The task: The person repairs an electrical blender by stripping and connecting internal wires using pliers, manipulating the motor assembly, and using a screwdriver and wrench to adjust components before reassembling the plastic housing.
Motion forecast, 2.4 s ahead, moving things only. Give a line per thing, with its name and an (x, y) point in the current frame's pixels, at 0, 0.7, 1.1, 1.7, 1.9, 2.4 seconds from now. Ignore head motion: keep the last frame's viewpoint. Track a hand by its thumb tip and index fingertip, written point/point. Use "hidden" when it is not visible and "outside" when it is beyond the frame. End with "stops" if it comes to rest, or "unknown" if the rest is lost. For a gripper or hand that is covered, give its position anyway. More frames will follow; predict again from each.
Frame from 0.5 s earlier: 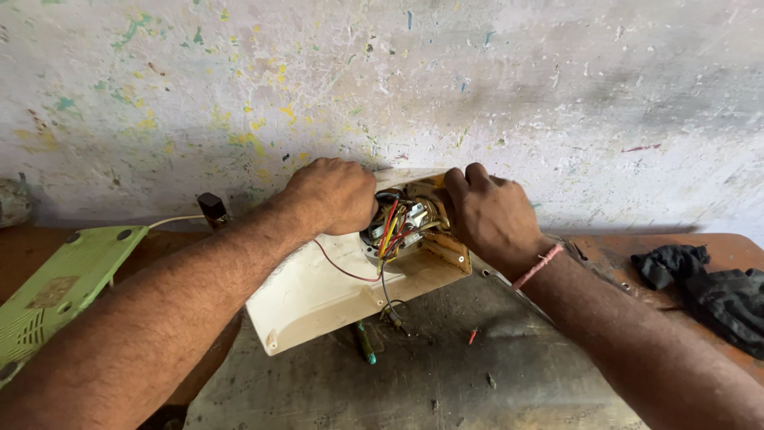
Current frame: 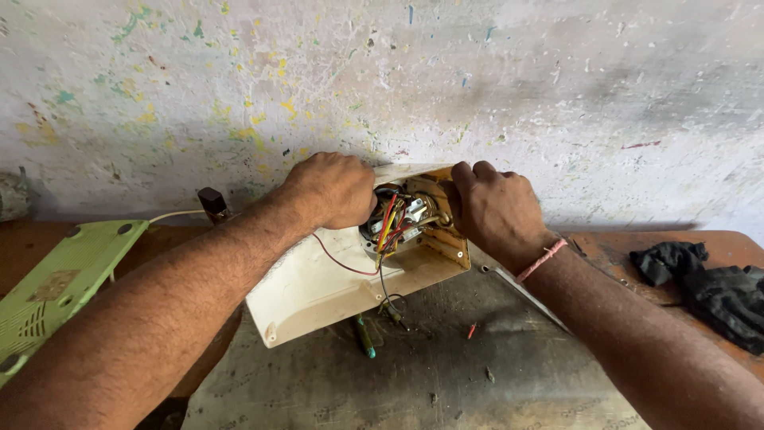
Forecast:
right hand: (449, 190)/(461, 180) (459, 189)/(448, 165) (461, 189)/(467, 175) (445, 188)/(454, 175) (439, 178)/(459, 169) (440, 183)/(460, 175)

